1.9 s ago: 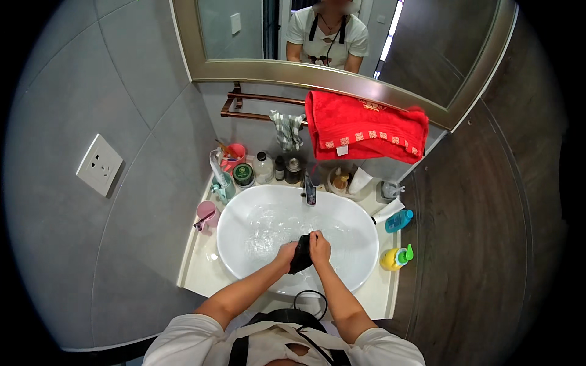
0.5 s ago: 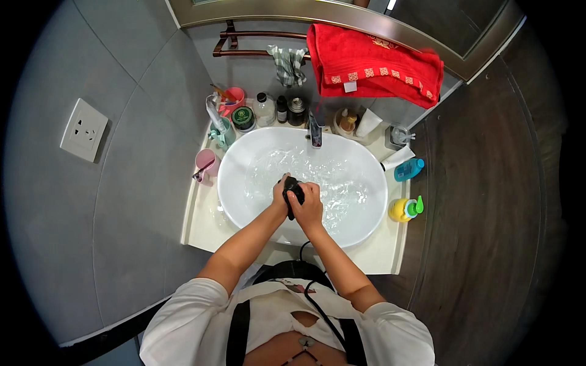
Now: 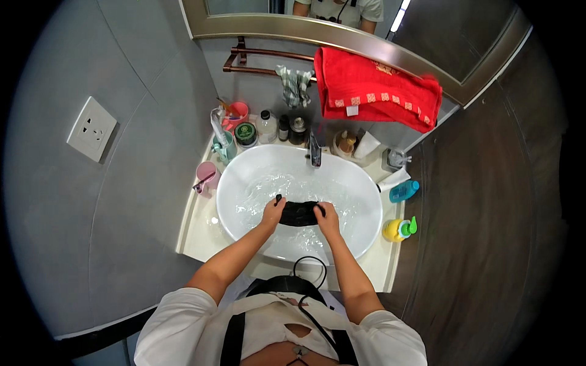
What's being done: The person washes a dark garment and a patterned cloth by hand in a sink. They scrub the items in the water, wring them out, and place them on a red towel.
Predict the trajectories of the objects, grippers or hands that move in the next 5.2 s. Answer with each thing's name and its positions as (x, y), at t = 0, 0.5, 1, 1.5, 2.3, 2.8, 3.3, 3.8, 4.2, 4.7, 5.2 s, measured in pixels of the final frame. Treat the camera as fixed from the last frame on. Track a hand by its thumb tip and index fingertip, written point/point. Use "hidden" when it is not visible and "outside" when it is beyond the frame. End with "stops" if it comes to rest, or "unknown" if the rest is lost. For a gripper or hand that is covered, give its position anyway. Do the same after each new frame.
black garment: (299, 213) (294, 216) (293, 216) (301, 208) (302, 198) (303, 208) (307, 215) (305, 214) (300, 215) (292, 207) (303, 217)
left hand: (285, 199)/(286, 203) (276, 205)/(276, 205) (277, 205)/(283, 207) (281, 191)/(301, 191) (287, 177)/(297, 180) (304, 187)/(310, 193) (283, 196)/(290, 199) (275, 202)/(274, 208) (284, 200)/(294, 208) (291, 192)/(295, 197) (293, 201)/(296, 205)
right hand: (315, 209)/(317, 204) (309, 236)/(310, 222) (304, 229)/(308, 222) (317, 202)/(320, 188) (306, 206)/(321, 188) (312, 190)/(312, 192) (331, 204)/(328, 208) (309, 227)/(319, 219) (301, 218)/(312, 208) (289, 212)/(297, 205) (317, 199)/(316, 206)

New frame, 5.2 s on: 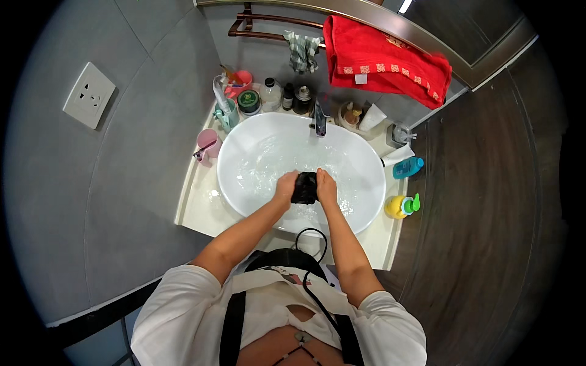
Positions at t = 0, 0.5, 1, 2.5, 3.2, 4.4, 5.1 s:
black garment: (305, 188) (304, 184) (290, 184) (312, 178) (308, 177) (297, 170) (300, 180)
left hand: (296, 171)/(298, 175) (277, 174)/(276, 175) (281, 161)/(295, 170) (308, 159)/(310, 168) (266, 172)/(271, 177) (289, 150)/(300, 161) (271, 169)/(274, 170)
right hand: (321, 169)/(319, 177) (315, 205)/(319, 193) (301, 194)/(296, 179) (321, 163)/(317, 169) (310, 198)/(317, 191) (290, 184)/(295, 175) (319, 181)/(324, 175)

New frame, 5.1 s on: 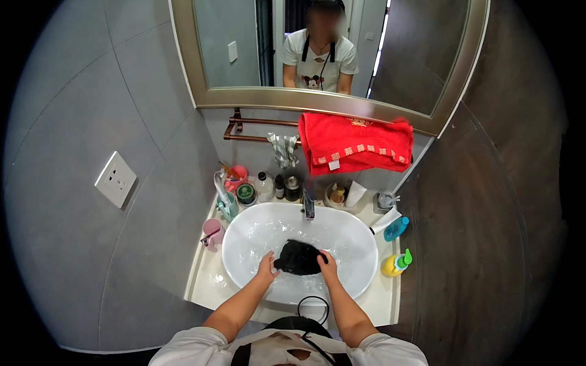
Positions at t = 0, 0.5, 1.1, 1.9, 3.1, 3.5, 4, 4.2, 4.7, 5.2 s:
black garment: (299, 258) (290, 260) (302, 254) (299, 262) (358, 157) (356, 130) stops
green and white checked cloth: (284, 149) (284, 149) (284, 149) (284, 149) (284, 149) (284, 149) (284, 149) (282, 150) (302, 255) (305, 260)
left hand: (271, 251)/(274, 252) (277, 250)/(285, 255) (289, 236)/(303, 238) (298, 243)/(306, 245) (284, 256)/(289, 257) (268, 249)/(274, 249) (266, 251)/(270, 251) (263, 256)/(268, 256) (270, 262)/(273, 263) (276, 262)/(279, 264)
right hand: (316, 257)/(320, 251) (294, 263)/(298, 257) (304, 246)/(314, 236) (296, 247)/(299, 247) (387, 143)/(382, 137) (373, 150)/(382, 137) (280, 179)/(282, 162) (285, 196)/(286, 184) (320, 272)/(312, 261) (313, 277)/(312, 266)

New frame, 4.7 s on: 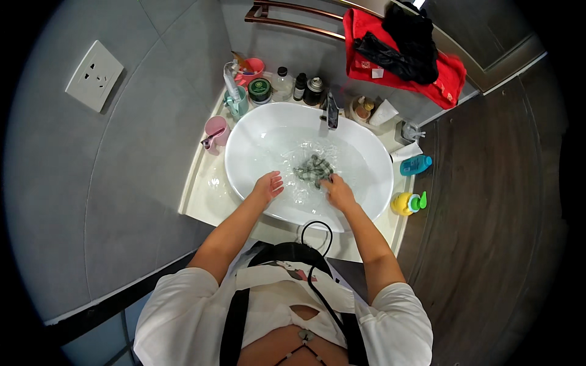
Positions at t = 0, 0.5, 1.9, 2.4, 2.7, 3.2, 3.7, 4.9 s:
green and white checked cloth: (314, 170) (315, 175) (317, 167) (301, 162) (288, 172) (311, 155) (311, 156) (310, 184)
left hand: (276, 172)/(278, 173) (282, 173)/(284, 175) (304, 152)/(309, 160) (303, 175)/(304, 162) (302, 179)/(303, 171) (269, 128)/(274, 124) (276, 160)/(281, 160) (271, 168)/(278, 166)
right hand: (328, 192)/(323, 178) (319, 195)/(320, 184) (326, 153)/(324, 158) (325, 172)/(327, 169) (314, 178)/(314, 176) (354, 153)/(352, 147) (339, 179)/(331, 172) (346, 189)/(342, 184)

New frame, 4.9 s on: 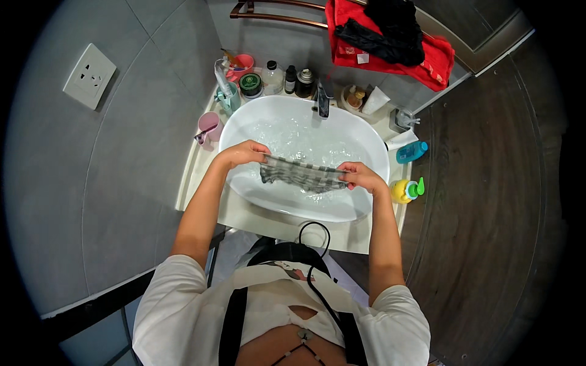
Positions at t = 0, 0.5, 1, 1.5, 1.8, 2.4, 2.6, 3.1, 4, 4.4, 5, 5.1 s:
green and white checked cloth: (304, 174) (308, 173) (307, 168) (310, 174) (314, 171) (306, 170) (312, 172) (304, 171) (307, 158) (308, 160) (312, 159) (313, 157)
left hand: (266, 160)/(272, 157) (266, 150)/(263, 149) (292, 168)/(289, 167) (299, 175)/(295, 172) (300, 166)/(301, 170) (300, 148)/(306, 157) (298, 150)/(305, 156) (270, 157)/(280, 162) (296, 138)/(306, 147) (302, 141)/(310, 147) (286, 141)/(290, 145) (282, 136)/(285, 139)
right hand: (342, 178)/(338, 174) (342, 163)/(346, 153) (322, 164)/(326, 160) (321, 189)/(326, 168) (318, 174)/(327, 168) (309, 153)/(311, 160) (323, 154)/(322, 159) (318, 184)/(319, 170) (306, 160)/(310, 153) (311, 142)/(316, 143) (342, 157)/(337, 153) (343, 157)/(338, 152)

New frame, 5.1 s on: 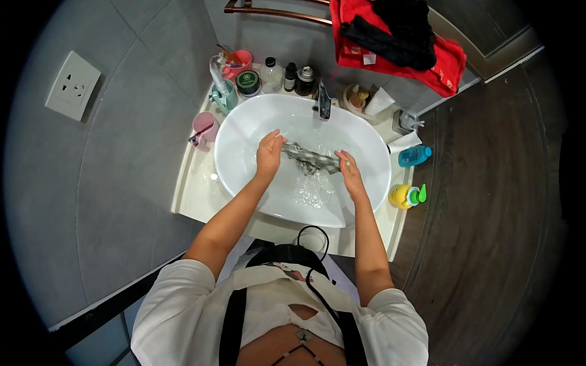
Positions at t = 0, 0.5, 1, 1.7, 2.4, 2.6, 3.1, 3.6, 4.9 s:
green and white checked cloth: (311, 159) (311, 165) (316, 168) (308, 167) (303, 169) (294, 175) (314, 176) (301, 171) (324, 174)
left hand: (279, 137)/(283, 140) (281, 137)/(284, 141) (304, 171)/(299, 168) (287, 157)/(287, 155) (295, 162)/(300, 163) (296, 147)/(302, 152) (306, 150)/(311, 160) (274, 156)/(283, 159) (316, 157)/(318, 167)
right hand: (343, 160)/(338, 154) (342, 158)/(344, 153) (319, 182)/(327, 167) (327, 182)/(333, 162) (301, 173)/(310, 162) (286, 179)/(294, 168) (323, 159)/(326, 163) (314, 191)/(317, 177) (333, 159)/(336, 163)

